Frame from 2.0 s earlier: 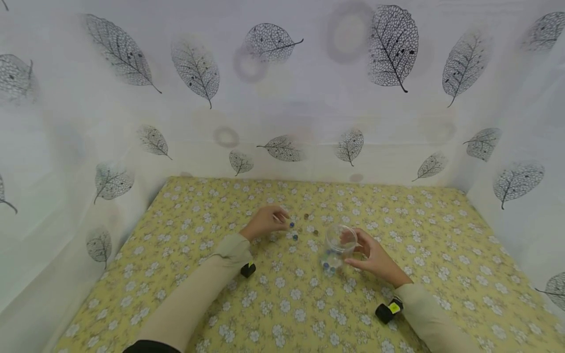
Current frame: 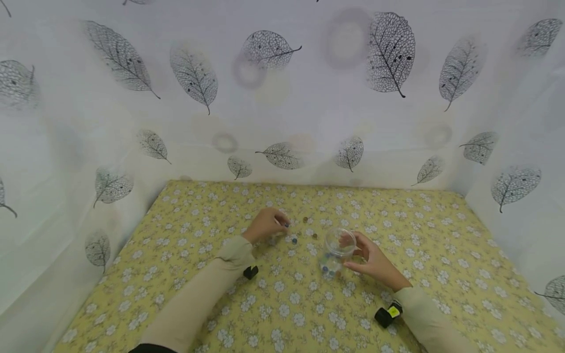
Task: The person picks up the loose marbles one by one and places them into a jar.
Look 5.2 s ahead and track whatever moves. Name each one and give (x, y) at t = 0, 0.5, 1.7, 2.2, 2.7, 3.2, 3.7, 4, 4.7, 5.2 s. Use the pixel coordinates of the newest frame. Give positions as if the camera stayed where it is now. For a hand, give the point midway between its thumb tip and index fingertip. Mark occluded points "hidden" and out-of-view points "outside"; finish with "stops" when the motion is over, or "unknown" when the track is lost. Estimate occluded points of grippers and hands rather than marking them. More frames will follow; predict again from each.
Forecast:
small clear plastic spoon: (282, 226) (281, 222) (317, 231) (319, 231) (320, 232) (310, 229) (288, 224) (286, 229) hidden hidden
dark blue marble: (288, 226) (288, 224) (324, 233) (327, 234) hidden hidden hidden hidden hidden hidden
left hand: (290, 229) (291, 227) (327, 237) (330, 237) (329, 237) (320, 233) (300, 228) (296, 233) (297, 244) (297, 245)

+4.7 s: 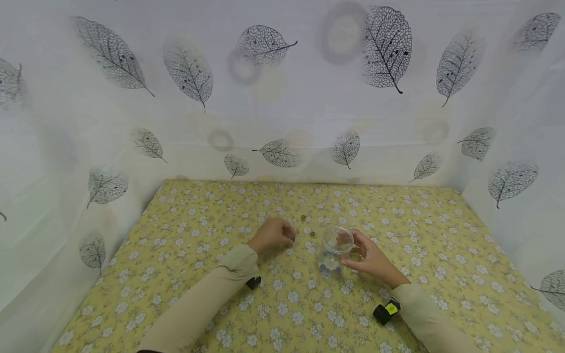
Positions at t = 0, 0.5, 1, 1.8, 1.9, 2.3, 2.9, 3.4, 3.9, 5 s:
small clear plastic spoon: hidden hidden hidden (291, 227) (296, 227) (316, 232) (327, 234) (319, 230) (288, 218) hidden
blue marble: (292, 238) (293, 238) (294, 237) (298, 230) (302, 228) (322, 234) (334, 235) hidden hidden hidden
left hand: (294, 242) (295, 243) (295, 242) (299, 231) (304, 231) (325, 236) (336, 239) (328, 231) (298, 217) (298, 235)

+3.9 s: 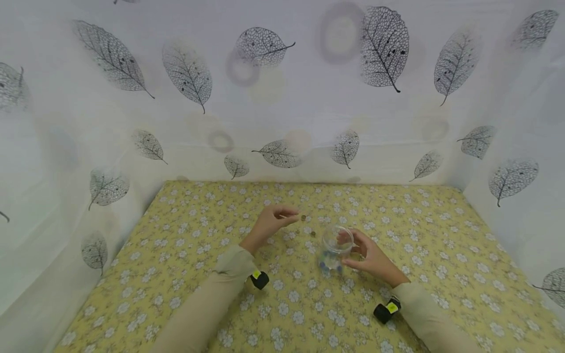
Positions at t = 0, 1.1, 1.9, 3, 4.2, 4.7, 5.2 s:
small clear plastic spoon: (288, 218) hidden (291, 227) (318, 230) (311, 222) (291, 213) hidden
pale yellow marble: (297, 231) (297, 232) (299, 229) (326, 232) hidden hidden hidden
left hand: (298, 217) (298, 235) (300, 232) (329, 234) (322, 225) (303, 217) (306, 217)

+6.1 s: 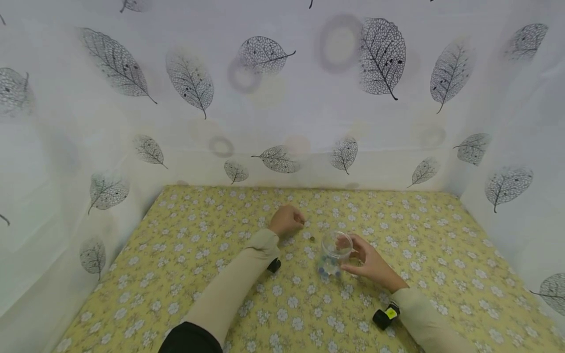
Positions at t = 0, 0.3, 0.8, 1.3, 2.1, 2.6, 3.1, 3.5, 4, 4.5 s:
small clear plastic spoon: hidden hidden (304, 226) (319, 236) (316, 233) (302, 227) (303, 227) (303, 227) (305, 227) (310, 224)
brown marble: (303, 224) (302, 224) (311, 226) (327, 237) hidden hidden hidden hidden hidden hidden
brown marble: (312, 239) (312, 239) (312, 239) (312, 239) (312, 239) (312, 239) (312, 239) (312, 238) (312, 230) (319, 227)
left hand: (304, 225) (304, 225) (314, 228) (331, 240) (327, 235) (311, 229) (316, 237) (312, 241) (314, 232) (320, 230)

